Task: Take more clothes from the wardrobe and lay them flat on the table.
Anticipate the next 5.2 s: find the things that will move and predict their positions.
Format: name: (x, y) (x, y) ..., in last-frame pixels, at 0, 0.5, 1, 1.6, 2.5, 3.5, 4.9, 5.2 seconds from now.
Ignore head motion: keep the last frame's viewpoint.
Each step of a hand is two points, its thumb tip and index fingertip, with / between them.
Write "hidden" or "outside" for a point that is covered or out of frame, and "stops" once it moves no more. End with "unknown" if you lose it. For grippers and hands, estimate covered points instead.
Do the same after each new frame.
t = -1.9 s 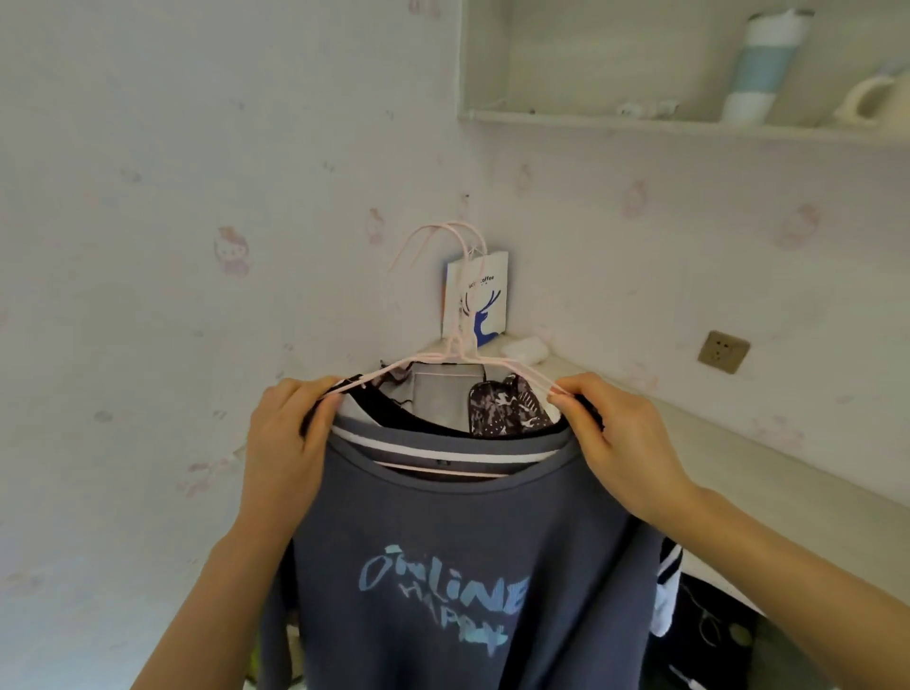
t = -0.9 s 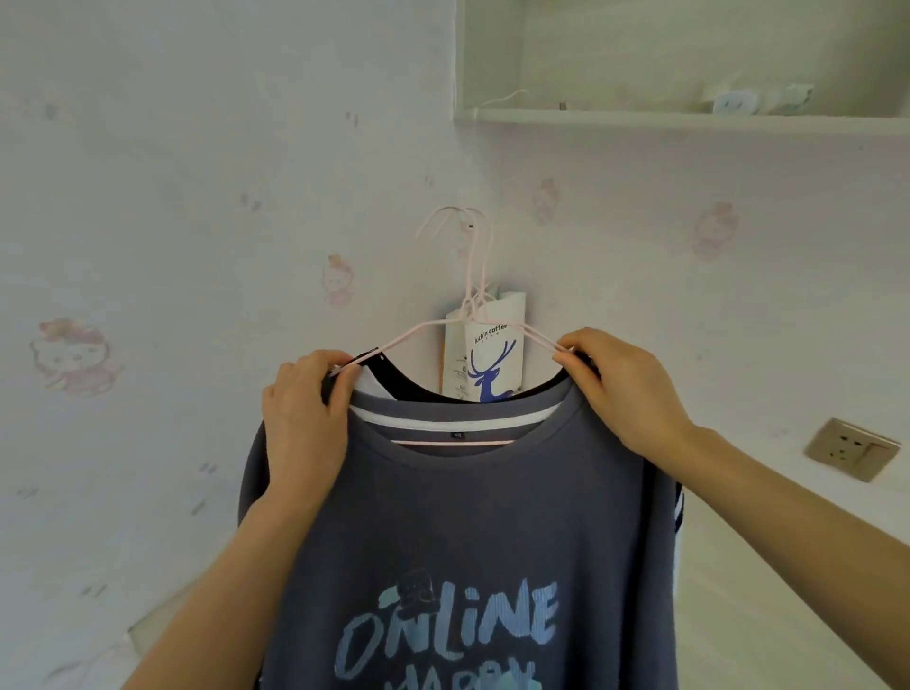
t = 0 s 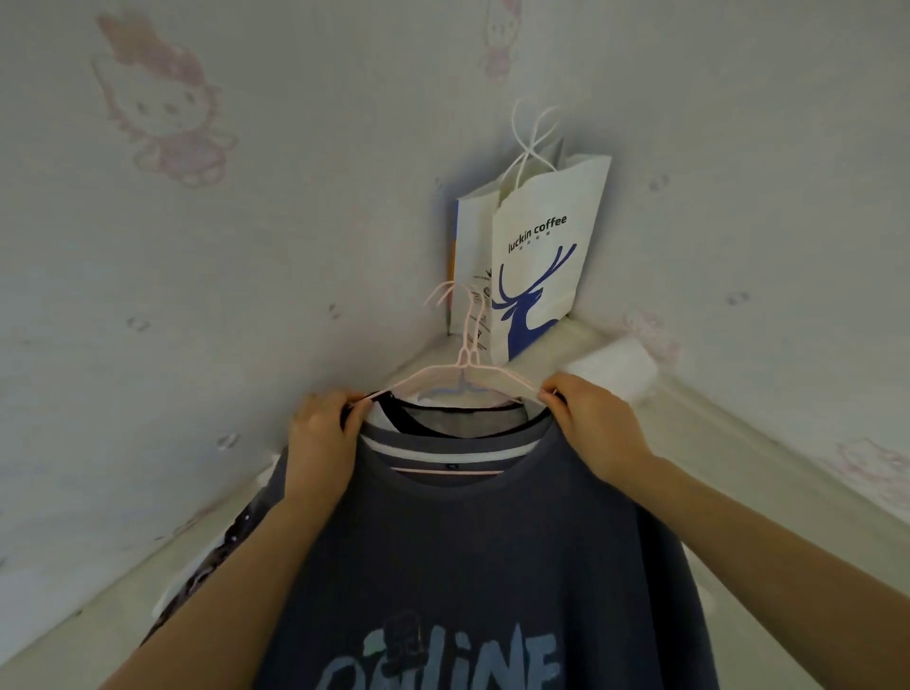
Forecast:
gray printed T-shirt bunch on pink hangers: (469, 583) (457, 566) (451, 585) (451, 600) (442, 679) (442, 679) hidden hidden
left hand: (361, 403)/(363, 406) (373, 395)/(372, 394) (373, 411)/(373, 413) (402, 455)/(389, 420) outside unknown
right hand: (542, 390)/(547, 398) (525, 375)/(531, 382) (523, 400)/(524, 396) (516, 446)/(527, 413) outside unknown

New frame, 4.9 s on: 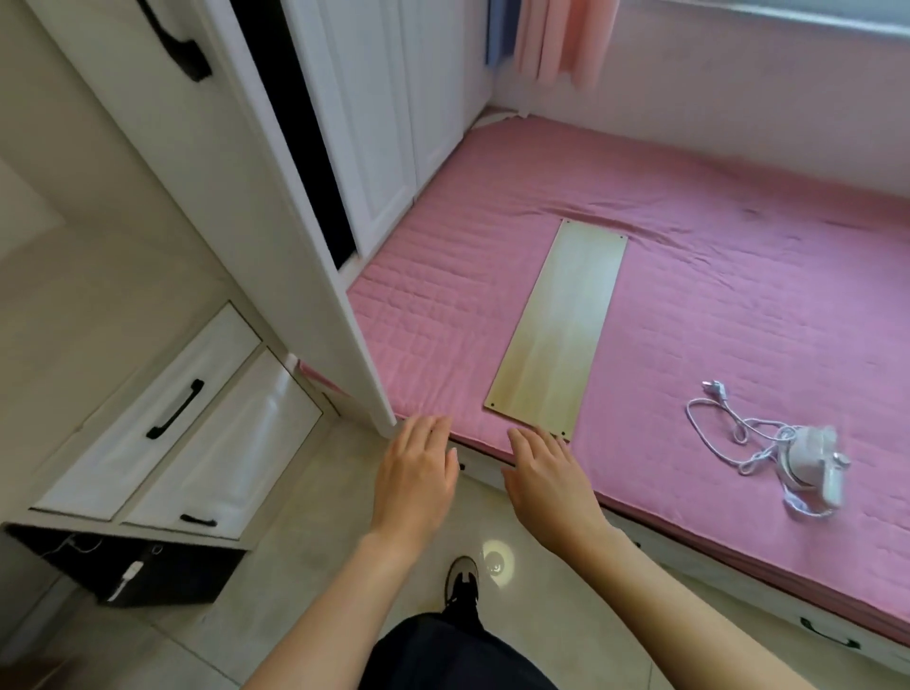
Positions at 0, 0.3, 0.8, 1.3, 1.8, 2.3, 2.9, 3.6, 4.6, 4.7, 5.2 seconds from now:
black clothes on blue and pink hangers: (299, 128) (299, 128) (299, 128) (299, 128) (299, 128) (299, 128) outside outside outside outside outside
left hand: (449, 450)/(443, 419) (444, 355)/(439, 326) (418, 244)/(408, 227) (352, 116)/(335, 102) outside outside outside outside outside outside outside
right hand: (509, 474)/(517, 438) (491, 379)/(498, 349) (458, 259)/(459, 237) (402, 119)/(394, 100) outside outside outside outside outside outside outside

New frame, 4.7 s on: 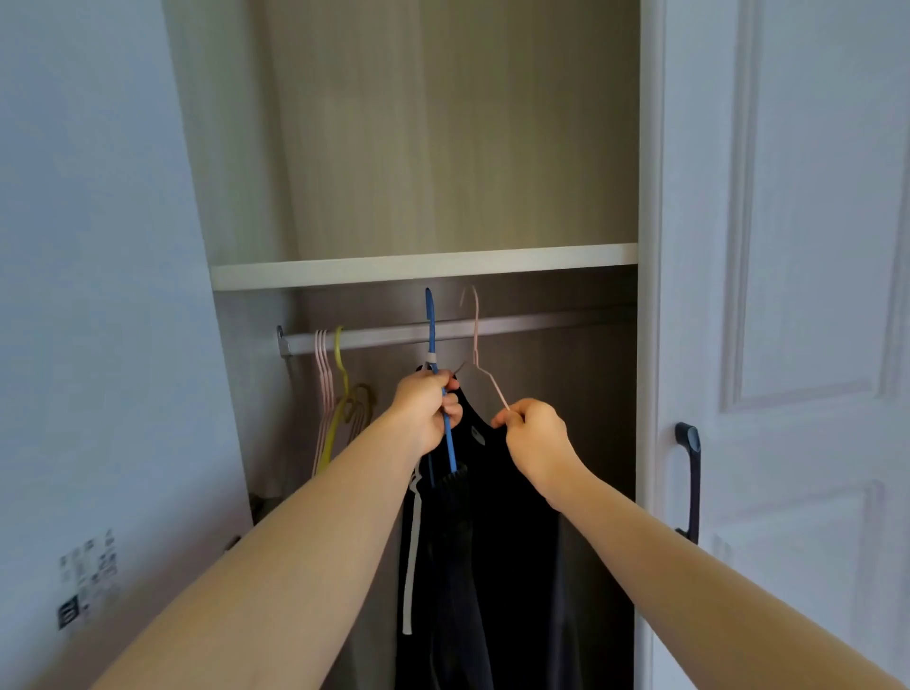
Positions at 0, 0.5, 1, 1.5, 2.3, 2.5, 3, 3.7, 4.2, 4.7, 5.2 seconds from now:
black clothes on blue and pink hangers: (481, 562) (516, 674) outside hidden hidden hidden hidden hidden hidden hidden hidden
left hand: (446, 381)/(452, 381) (460, 447)/(465, 447) (475, 446)/(489, 443) unknown
right hand: (514, 417)/(495, 421) (538, 492)/(526, 493) (624, 534)/(592, 540) unknown

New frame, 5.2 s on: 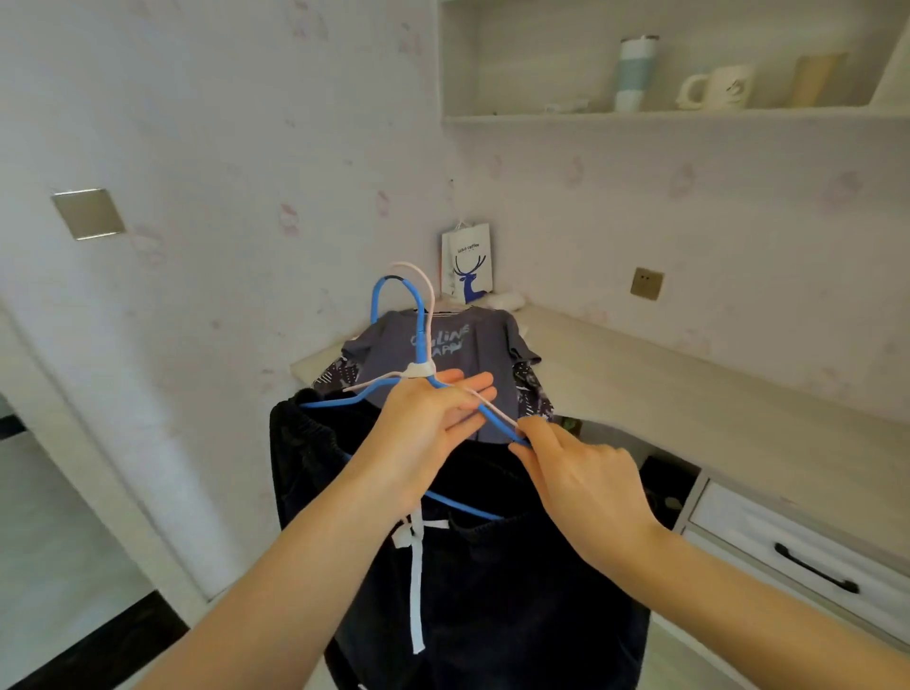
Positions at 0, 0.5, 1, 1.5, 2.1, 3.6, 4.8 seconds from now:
black clothes on blue and pink hangers: (469, 576) (482, 494) (448, 425) (434, 350) (438, 324) (454, 391) (458, 409)
left hand: (476, 401)/(466, 370) (449, 349)/(454, 342) (367, 290)/(369, 281) (361, 213)/(358, 224) (388, 213)/(385, 217) (412, 294)/(408, 296) (414, 308)/(410, 313)
right hand: (520, 442)/(534, 444) (514, 353)/(520, 358) (477, 272)/(486, 275) (465, 206)/(477, 210) (464, 204)/(468, 204) (468, 287)/(472, 290) (467, 305)/(467, 308)

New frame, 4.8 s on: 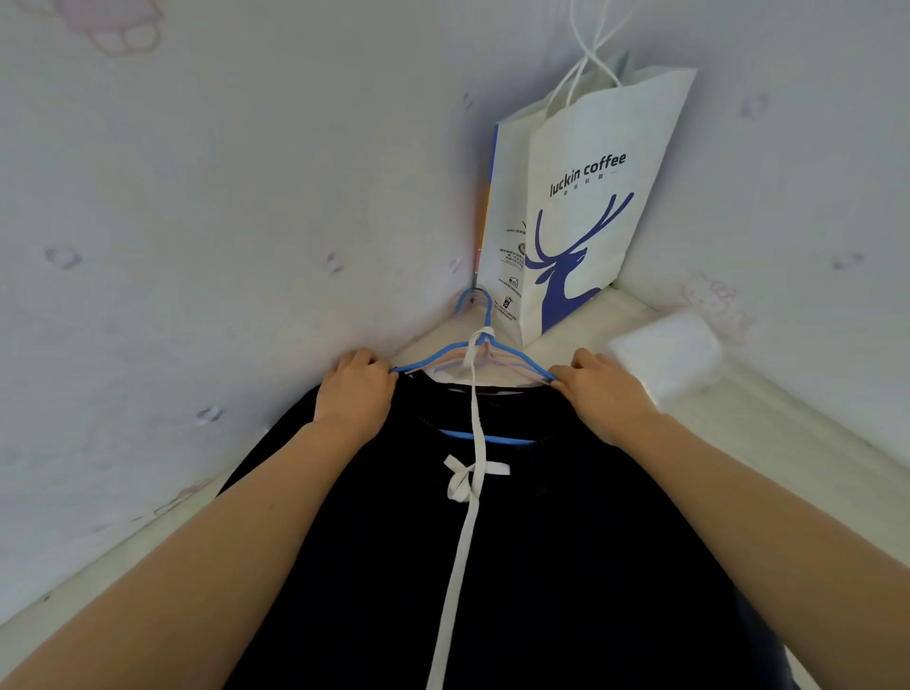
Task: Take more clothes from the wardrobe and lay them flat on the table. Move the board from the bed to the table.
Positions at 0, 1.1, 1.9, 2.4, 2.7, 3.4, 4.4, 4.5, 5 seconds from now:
black clothes on blue and pink hangers: (491, 562) (438, 658) (443, 626) (443, 626) (443, 626) (443, 626) hidden hidden hidden
left hand: (389, 371)/(380, 372) outside/(390, 648) outside unknown
right hand: (553, 381)/(550, 371) outside unknown

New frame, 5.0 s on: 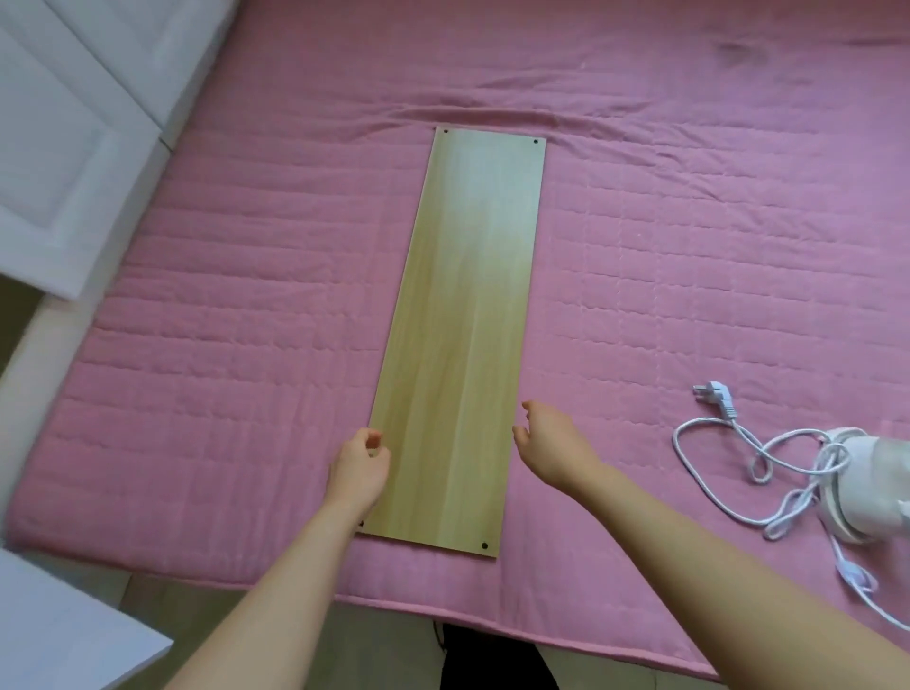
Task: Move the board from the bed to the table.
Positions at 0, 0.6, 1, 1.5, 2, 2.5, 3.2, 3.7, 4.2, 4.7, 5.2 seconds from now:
long light wooden board: (464, 324) (464, 324) (464, 324) (464, 324) (437, 449) (409, 513) (406, 531) (453, 566) (443, 627) outside hidden
left hand: (383, 449)/(380, 437) (385, 435)/(367, 409) (375, 505)/(351, 466) (374, 459)/(366, 439) (377, 458)/(359, 428) (350, 511)/(339, 497) (356, 534)/(344, 520) (436, 621)/(419, 580) outside/(415, 664) outside unknown
right hand: (522, 424)/(527, 412) (491, 425)/(498, 422) (486, 501)/(496, 492) (508, 455)/(510, 455) (483, 463)/(495, 464) (462, 541)/(469, 533) (424, 483)/(388, 452) (469, 524)/(441, 531) (497, 558)/(453, 585) outside unknown

